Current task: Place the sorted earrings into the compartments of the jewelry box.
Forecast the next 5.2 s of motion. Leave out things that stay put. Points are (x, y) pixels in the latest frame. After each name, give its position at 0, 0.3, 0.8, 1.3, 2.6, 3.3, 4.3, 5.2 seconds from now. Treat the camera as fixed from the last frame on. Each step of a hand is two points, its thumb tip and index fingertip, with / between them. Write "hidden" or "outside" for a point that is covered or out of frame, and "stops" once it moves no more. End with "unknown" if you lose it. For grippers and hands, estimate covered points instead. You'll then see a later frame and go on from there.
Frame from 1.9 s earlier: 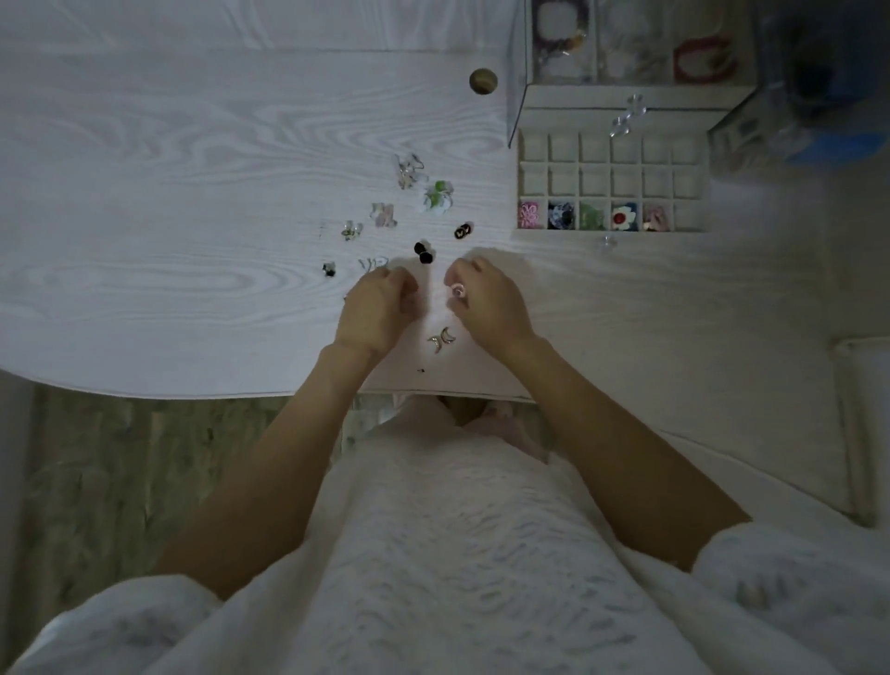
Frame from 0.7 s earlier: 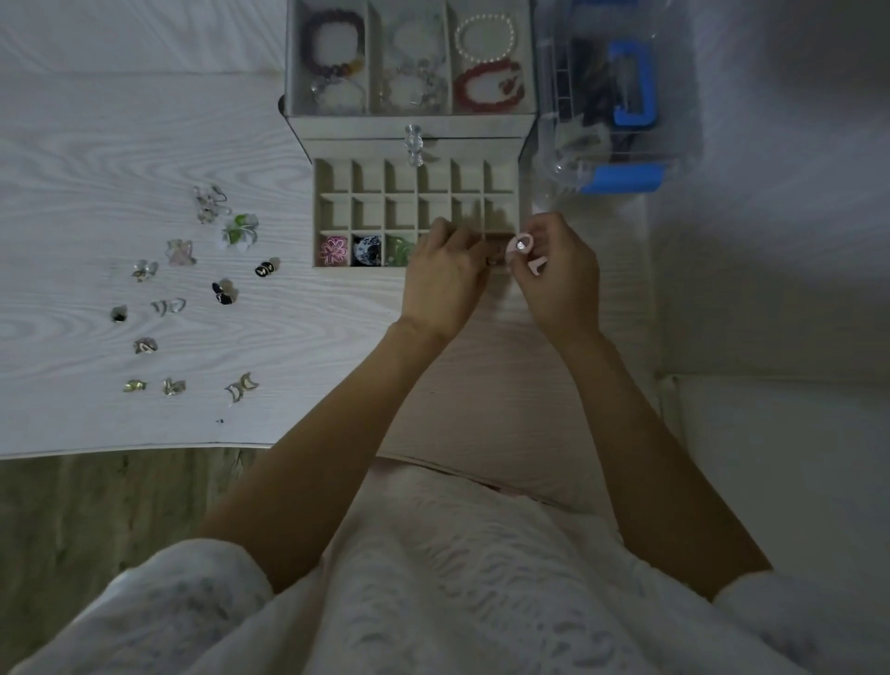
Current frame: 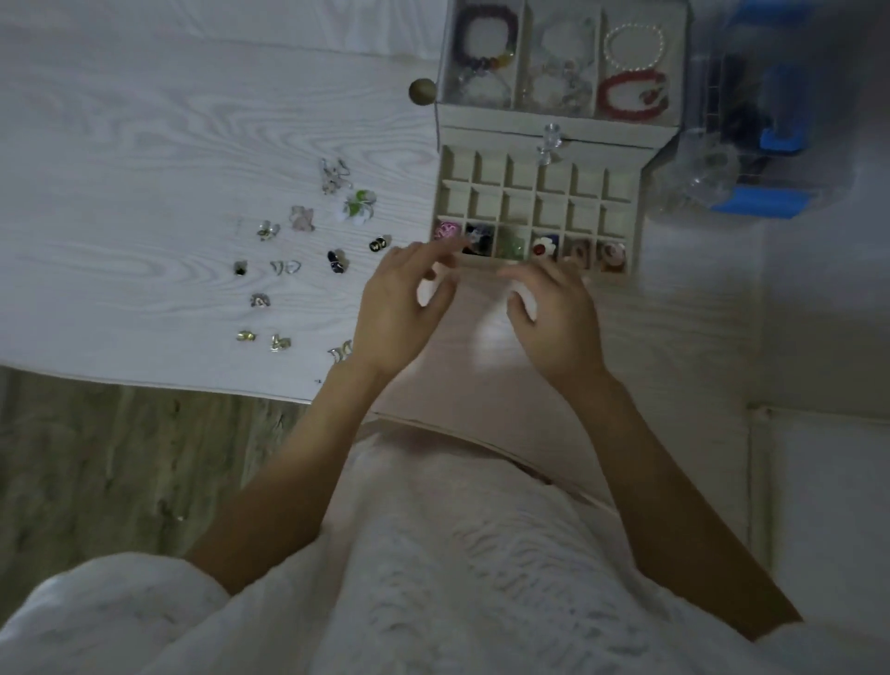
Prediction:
gold crescent earring: (335, 353) (335, 353) (367, 311) (402, 264) (445, 202) stops
gold crescent earring: (348, 348) (348, 348) (368, 347) (452, 210) (448, 199) stops
green and white flower earring: (366, 203) (366, 203) (366, 203) (366, 203) (356, 206) (486, 195) hidden hidden
left hand: (453, 273)/(463, 239) (324, 365)/(316, 328) (329, 356)/(327, 350) (400, 269)/(399, 254) (330, 211)/(333, 178) (343, 213)/(339, 207) (452, 207)/(455, 211) (407, 197)/(418, 194)
right hand: (518, 290)/(505, 273) (366, 363)/(352, 323) (370, 352)/(366, 343) (448, 216)/(447, 204) (352, 213)/(349, 181) (489, 202)/(479, 189) (483, 214)/(478, 208) (468, 207)/(463, 200)

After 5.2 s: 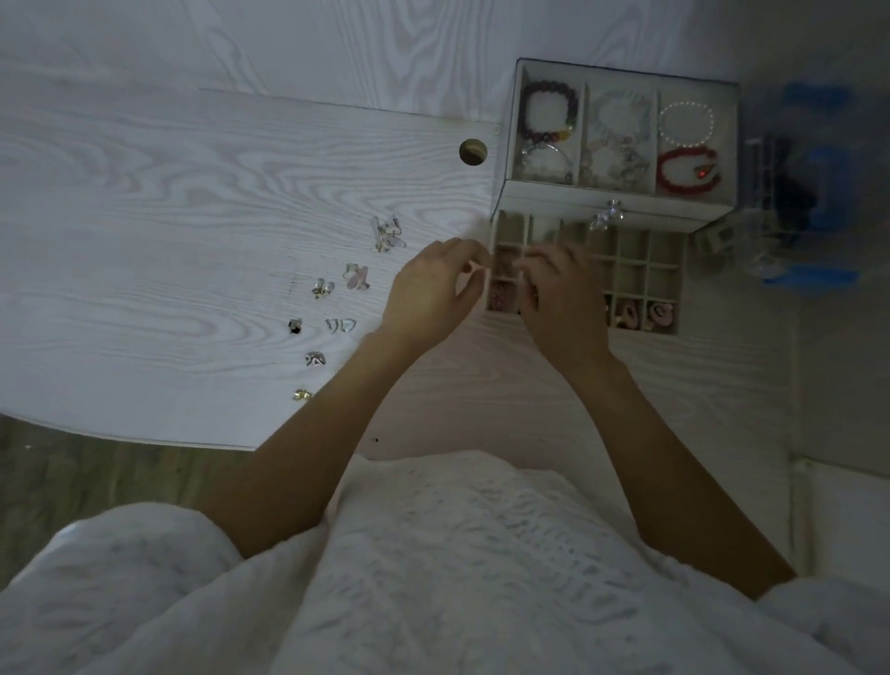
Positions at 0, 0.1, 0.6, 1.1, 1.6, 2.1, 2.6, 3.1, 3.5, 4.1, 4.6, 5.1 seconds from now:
black earring: hidden hidden hidden (440, 312) (562, 269) stops
black earring: hidden hidden (385, 316) (486, 322) (583, 267) (575, 271) (567, 275) stops
small black and gold earring: (427, 306) (427, 306) (427, 306) (427, 306) (427, 306) (464, 296) (503, 287) (545, 276) (563, 277) (589, 279) stops
small black and gold earring: (435, 300) (435, 300) (435, 300) (435, 300) (435, 300) (480, 296) (527, 292) (576, 288) (582, 283) (591, 276) stops
silver heart earring pair: (341, 324) (341, 324) (341, 324) (341, 324) (341, 324) (341, 324) (341, 324) (341, 324) (341, 324) (341, 324) (341, 324) (370, 329)
left hand: (475, 269)/(483, 264) (413, 280)/(422, 268) (379, 314)/(377, 311) (432, 314)/(433, 308) (559, 268)/(560, 255) (452, 281)/(459, 271) (417, 305)/(419, 300) (537, 275)/(539, 270) (584, 259)/(587, 254) (473, 322)/(473, 318) (291, 381)/(281, 359) (315, 304)/(307, 279)
right hand: (530, 275)/(523, 266) (487, 290)/(474, 281) (391, 311)/(385, 289) (493, 321)/(486, 321) (589, 270)/(577, 261) (517, 276)/(506, 275) (443, 285)/(430, 277) (577, 293)/(576, 279) (614, 275)/(606, 265) (538, 311)/(528, 306) (349, 338)/(324, 321) (374, 332)/(369, 325)

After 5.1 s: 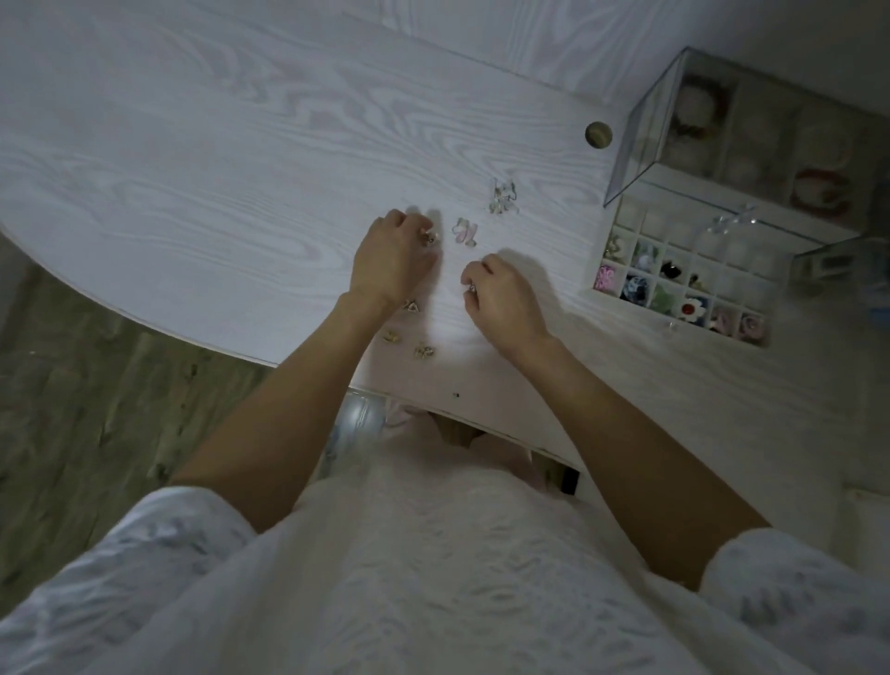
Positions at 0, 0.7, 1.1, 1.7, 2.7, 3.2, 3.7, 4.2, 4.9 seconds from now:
silver heart earring pair: (470, 287) (481, 294) (609, 265) (660, 232) (652, 233) stops
gold and pearl earring pair: (430, 238) (427, 246) (551, 231) (625, 215) stops
crystal hook earring: (496, 198) (496, 198) (496, 198) (496, 198) (496, 198) (499, 201) (502, 206) (563, 209) (676, 233)
crystal hook earring: (509, 196) (509, 196) (509, 196) (509, 196) (509, 196) (516, 199) (535, 199) (579, 211) (689, 243)
left hand: (427, 249)/(421, 224) (426, 243)/(426, 238) (555, 237)/(556, 229) (621, 224)/(632, 208) (481, 224)/(480, 203) (492, 203)/(490, 182) (487, 192)/(481, 190) (578, 202)/(568, 209) (681, 232)/(691, 223)
right hand: (477, 289)/(471, 282) (481, 294)/(479, 285) (611, 267)/(610, 265) (660, 232)/(668, 236) (541, 226)/(534, 197) (524, 215)/(515, 192) (554, 216)/(539, 205) (565, 204)/(573, 207) (692, 241)/(703, 242)

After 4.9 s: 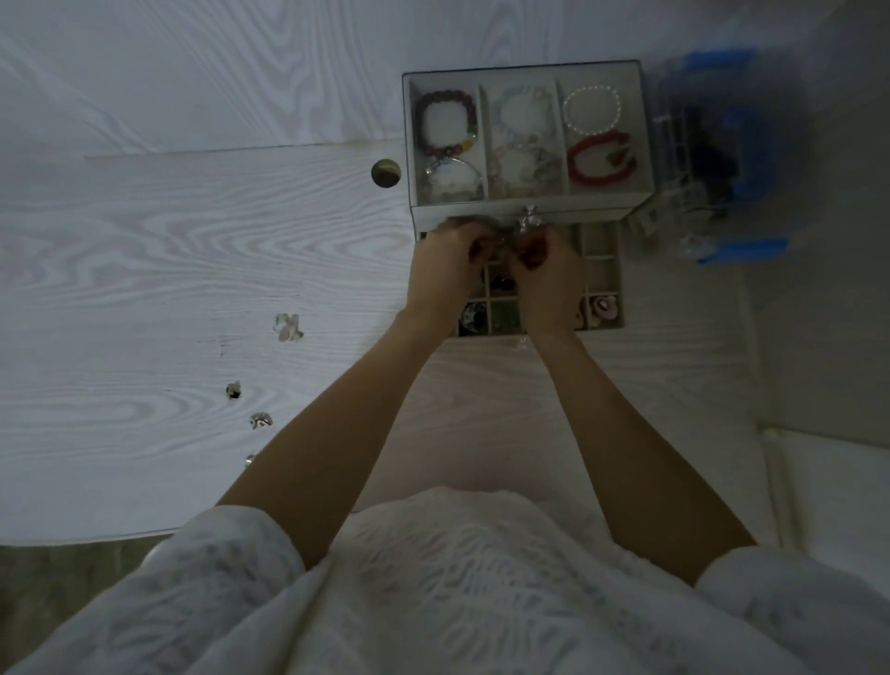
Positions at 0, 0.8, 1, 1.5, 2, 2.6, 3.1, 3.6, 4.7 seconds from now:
pale pink flower earring: (282, 327) (282, 327) (282, 327) (285, 324) (288, 321) (405, 286) (515, 253) hidden (536, 240)
pale pink flower earring: (293, 330) (293, 330) (293, 330) (297, 323) (300, 317) (373, 338) (545, 273) (550, 247) (541, 241)
left hand: (487, 248)/(495, 234) (474, 272)/(484, 265) (472, 273)/(483, 267) (292, 343)/(295, 330) (281, 325)/(276, 321) (305, 327)/(304, 315) (507, 261)/(510, 250) (535, 264)/(529, 241) (249, 450)/(247, 427)
right hand: (504, 251)/(517, 247) (512, 268)/(505, 251) (503, 272)/(501, 250) (399, 324)/(382, 314) (300, 321)/(290, 311) (374, 335)/(385, 339) (548, 256)/(559, 252) (548, 254)/(545, 230) (347, 418)/(330, 398)

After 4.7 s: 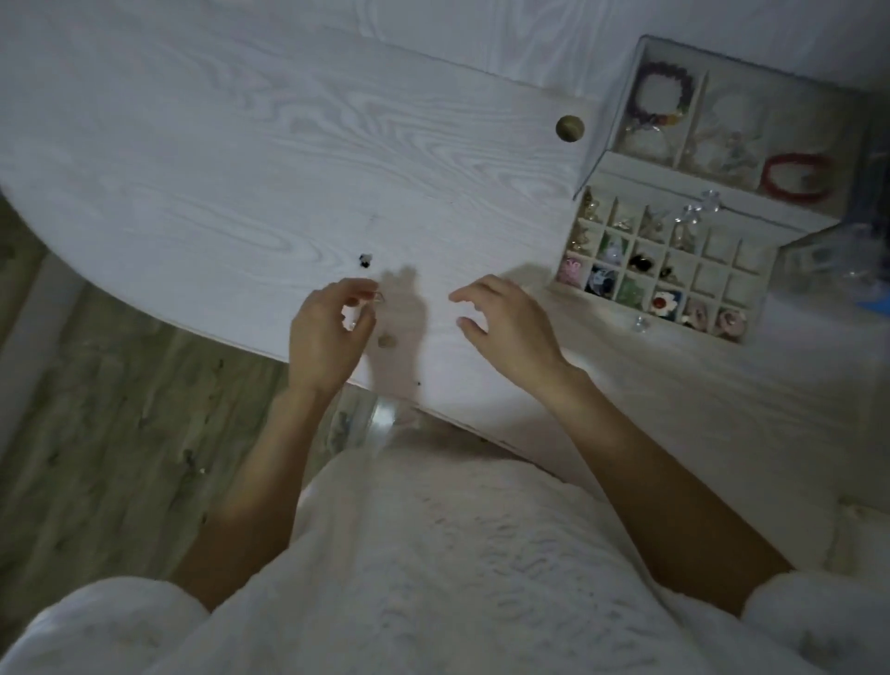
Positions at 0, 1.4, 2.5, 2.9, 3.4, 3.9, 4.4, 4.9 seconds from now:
gold and silver earring pair: (387, 340) (388, 324) (689, 318) (747, 304) (738, 299) (729, 294) stops
silver patterned earring pair: (377, 296) (377, 296) (377, 296) (377, 296) (377, 296) (375, 298) (373, 299) (425, 294)
left hand: (368, 308)/(374, 289) (353, 331)/(353, 328) (672, 288)/(686, 286) (703, 284)/(704, 283) (683, 294)/(679, 296) (412, 271)/(420, 266) (357, 271)/(366, 259) (370, 271)/(362, 266)
right hand: (461, 315)/(452, 294) (404, 329)/(399, 328) (696, 316)/(701, 310) (751, 302)/(751, 292) (729, 298)/(724, 294) (474, 303)/(472, 290) (371, 306)/(374, 294) (426, 296)/(429, 292)

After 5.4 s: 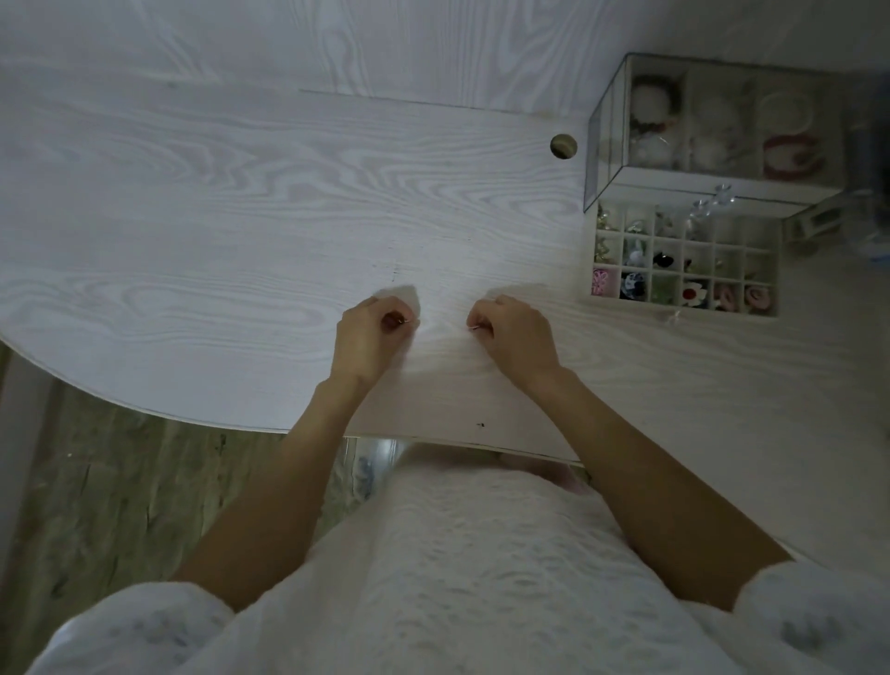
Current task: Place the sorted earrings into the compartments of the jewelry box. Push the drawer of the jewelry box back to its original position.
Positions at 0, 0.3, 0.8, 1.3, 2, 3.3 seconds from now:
jewelry box drawer with compartments: (683, 260) (683, 260) (683, 260) (683, 260) (683, 260) (689, 218)
dark stud earring pair: (407, 322) (455, 314) (645, 277) (691, 260) (752, 237) hidden
silver patterned earring pair: (473, 328) (500, 328) (627, 286) (750, 244) (750, 244) hidden
left hand: (415, 325)/(412, 322) (456, 311)/(454, 309) (631, 281)/(636, 274) (724, 258)/(734, 250) (756, 275)/(744, 258) (612, 219)/(595, 192)
right hand: (482, 323)/(476, 323) (505, 326)/(500, 323) (761, 253)/(760, 246) (770, 269)/(764, 249) (752, 321)/(777, 276) (722, 268)/(732, 235)

